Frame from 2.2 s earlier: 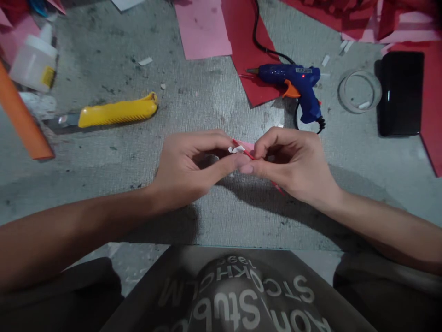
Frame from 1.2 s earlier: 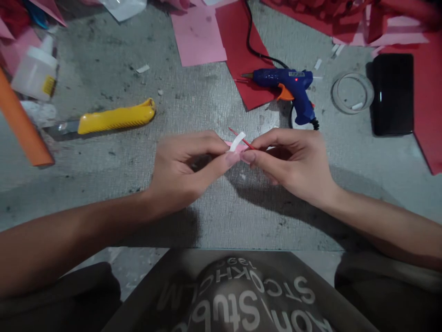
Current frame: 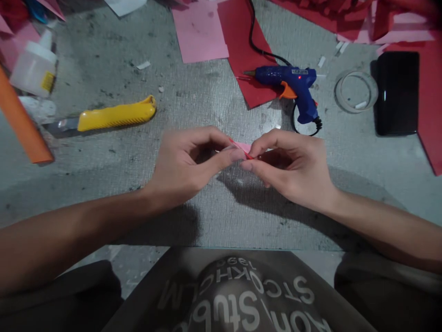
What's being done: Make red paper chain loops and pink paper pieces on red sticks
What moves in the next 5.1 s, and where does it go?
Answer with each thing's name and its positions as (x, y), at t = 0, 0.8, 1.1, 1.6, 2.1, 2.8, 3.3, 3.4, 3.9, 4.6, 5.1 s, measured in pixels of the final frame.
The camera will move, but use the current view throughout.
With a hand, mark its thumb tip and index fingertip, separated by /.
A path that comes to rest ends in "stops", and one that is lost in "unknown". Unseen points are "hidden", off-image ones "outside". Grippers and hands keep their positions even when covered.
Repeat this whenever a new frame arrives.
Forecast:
folded pink paper point: (242, 148) (242, 148) (242, 148) (242, 148) (242, 148) (249, 138) (250, 138) (252, 137) (252, 143) (250, 145) (256, 156)
thin red stick: (249, 155) (253, 132) (282, 106) (305, 119) (287, 137) (291, 146) (277, 152) (279, 150) (272, 154) (275, 154) (283, 145)
small white tape backing strip: hidden hidden (278, 214) (230, 198) hidden hidden hidden hidden hidden hidden hidden
left hand: (247, 153)/(240, 157) (251, 255)/(264, 261) (245, 221)/(277, 227) (211, 221)/(239, 211) (138, 286)/(176, 275) (247, 153)/(255, 135) (248, 147)/(252, 141) (247, 149)/(255, 142) (250, 157)/(260, 145) (249, 157)/(257, 146) (254, 164)/(262, 164)
right hand: (237, 167)/(252, 165) (243, 142)/(255, 149) (276, 115)/(275, 128) (307, 125)/(299, 133) (292, 143)/(286, 147) (296, 146)/(293, 142) (286, 157)/(282, 157) (287, 156)/(282, 156) (281, 160)/(281, 157) (286, 161)/(283, 159) (271, 153)/(268, 155)

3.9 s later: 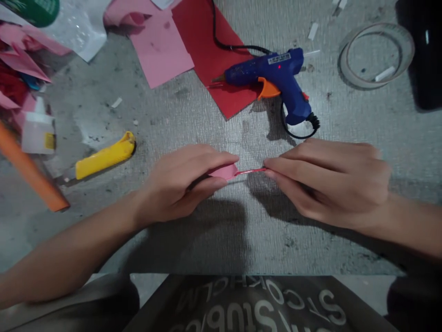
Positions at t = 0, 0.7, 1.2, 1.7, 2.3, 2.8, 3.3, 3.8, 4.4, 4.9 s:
folded pink paper point: (222, 172) (221, 174) (228, 187) (231, 185) (229, 193) (231, 184) (216, 177) (221, 181) (230, 184) (234, 185)
thin red stick: (260, 170) (263, 170) (262, 167) (268, 172) (265, 174) (265, 174) (260, 179) (252, 179) stops
left hand: (228, 184)/(242, 164) (226, 185)/(241, 163) (230, 194)/(246, 188) (250, 223)/(247, 172) (247, 214)/(229, 203) (231, 196)/(246, 178) (226, 199)/(234, 169) (231, 200)/(240, 170) (237, 190)/(227, 174) (241, 191)/(224, 180)
right hand: (272, 176)/(271, 173) (277, 177)/(273, 176) (249, 179)/(247, 181) (243, 190)/(257, 202) (237, 205)/(254, 209) (241, 193)/(257, 203) (271, 183)/(265, 181) (265, 183)/(266, 186) (274, 184)/(294, 200) (271, 181)/(308, 207)

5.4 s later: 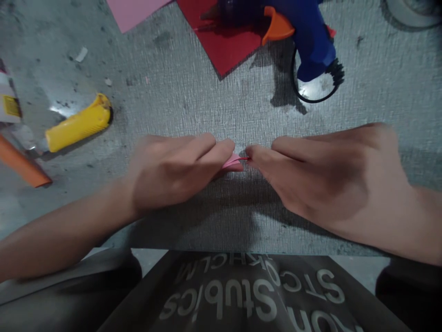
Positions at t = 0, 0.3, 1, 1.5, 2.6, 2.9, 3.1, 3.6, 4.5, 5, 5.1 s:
folded pink paper point: (231, 163) (232, 162) (232, 158) (234, 161) (228, 163) (226, 164) (210, 140) (218, 134) (225, 150) (230, 147) (230, 148)
thin red stick: (247, 158) (245, 158) (246, 155) (242, 160) (244, 160) (243, 158) (252, 140) (256, 138) (245, 148) (247, 151) (246, 153)
left hand: (236, 168)/(219, 157) (230, 162)/(220, 156) (227, 159)/(232, 156) (225, 159)/(226, 165) (232, 162)/(225, 169) (235, 167)/(225, 174) (199, 119)/(199, 128) (207, 137)/(217, 143) (228, 164)/(224, 137) (228, 161)/(224, 151) (226, 160)/(224, 152)
right hand: (261, 161)/(306, 186) (281, 157)/(298, 184) (285, 151)/(293, 177) (270, 155)/(286, 176) (271, 153)/(267, 164) (270, 155)/(261, 160) (271, 142)/(263, 143) (274, 143)/(258, 144) (257, 154)/(252, 152) (257, 155)/(253, 157) (256, 156)/(254, 158)

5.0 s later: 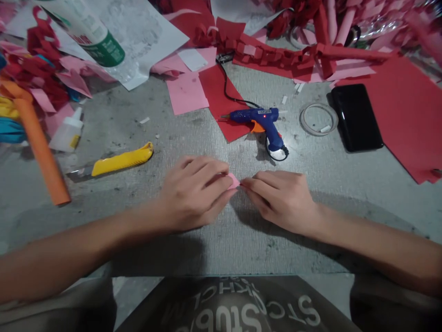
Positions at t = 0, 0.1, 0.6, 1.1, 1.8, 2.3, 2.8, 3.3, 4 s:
folded pink paper point: (233, 182) (233, 182) (245, 147) (260, 102) (258, 103) (249, 119) (257, 119) (248, 133) (248, 134)
thin red stick: (242, 184) (242, 186) (239, 178) (264, 165) (262, 168) (257, 184) (262, 185) (271, 187) (268, 190)
left hand: (231, 190)/(230, 183) (230, 190)/(230, 184) (215, 169)/(224, 172) (217, 163)/(219, 168) (224, 167)/(224, 174) (261, 146)/(250, 164) (268, 149)/(255, 163) (259, 149)/(242, 172) (261, 146)/(239, 177)
right hand: (249, 187)/(246, 189) (248, 188)/(247, 190) (250, 184)/(243, 181) (260, 153)/(255, 160) (260, 156)/(256, 165) (255, 173)/(251, 177) (257, 173)/(250, 178) (261, 169)/(249, 177) (253, 169)/(244, 179)

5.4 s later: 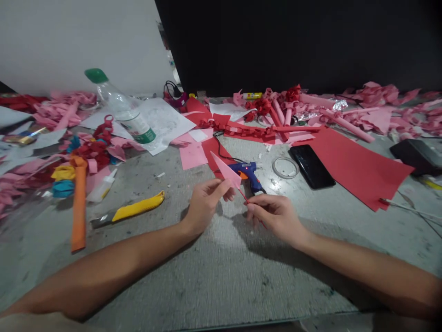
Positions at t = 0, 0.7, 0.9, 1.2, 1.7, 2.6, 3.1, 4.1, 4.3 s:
folded pink paper point: (227, 172) (233, 180) (233, 181) (234, 181) (228, 181) (268, 150) (278, 154) (272, 152) (272, 153)
thin red stick: (247, 202) (249, 205) (249, 207) (251, 223) (244, 205) (266, 190) (261, 191) (259, 193) (258, 194)
left hand: (232, 180)/(235, 193) (241, 191)/(235, 206) (244, 196)/(238, 208) (245, 197)/(239, 206) (228, 178)/(224, 200) (243, 203)/(243, 206) (253, 216)/(252, 219) stops
right hand: (246, 205)/(246, 211) (244, 206)/(245, 212) (242, 207)/(244, 215) (240, 213)/(242, 219) (243, 208)/(243, 216) (266, 184)/(261, 193) (257, 197)/(250, 200) (252, 205)/(255, 207) (249, 210)/(253, 210)

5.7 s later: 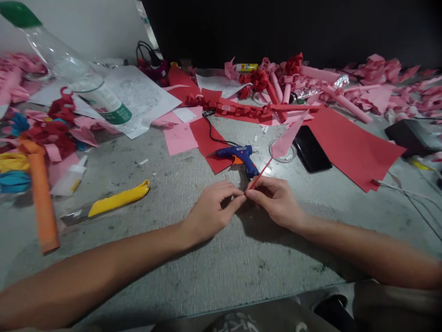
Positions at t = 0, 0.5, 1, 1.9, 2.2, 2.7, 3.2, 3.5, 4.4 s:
folded pink paper point: (287, 139) (287, 146) (302, 155) (304, 166) (293, 166) (295, 153) (278, 148) (280, 149) (292, 149)
thin red stick: (259, 175) (257, 180) (260, 184) (259, 187) (255, 185) (256, 190) (253, 192) (252, 190) (255, 181)
left hand: (247, 197)/(247, 205) (241, 198)/(239, 208) (244, 200)/(246, 208) (250, 202)/(241, 213) (244, 200)/(234, 214) (241, 192)/(247, 182) (247, 203)/(256, 200) (247, 201)/(254, 198) (247, 205)/(250, 204)
right hand: (243, 191)/(248, 197) (248, 187)/(247, 193) (246, 192)/(243, 199) (248, 187)/(258, 208) (246, 186)/(255, 209) (255, 176)/(252, 191) (248, 184)/(251, 200) (248, 186)/(251, 197) (245, 191)/(245, 185)

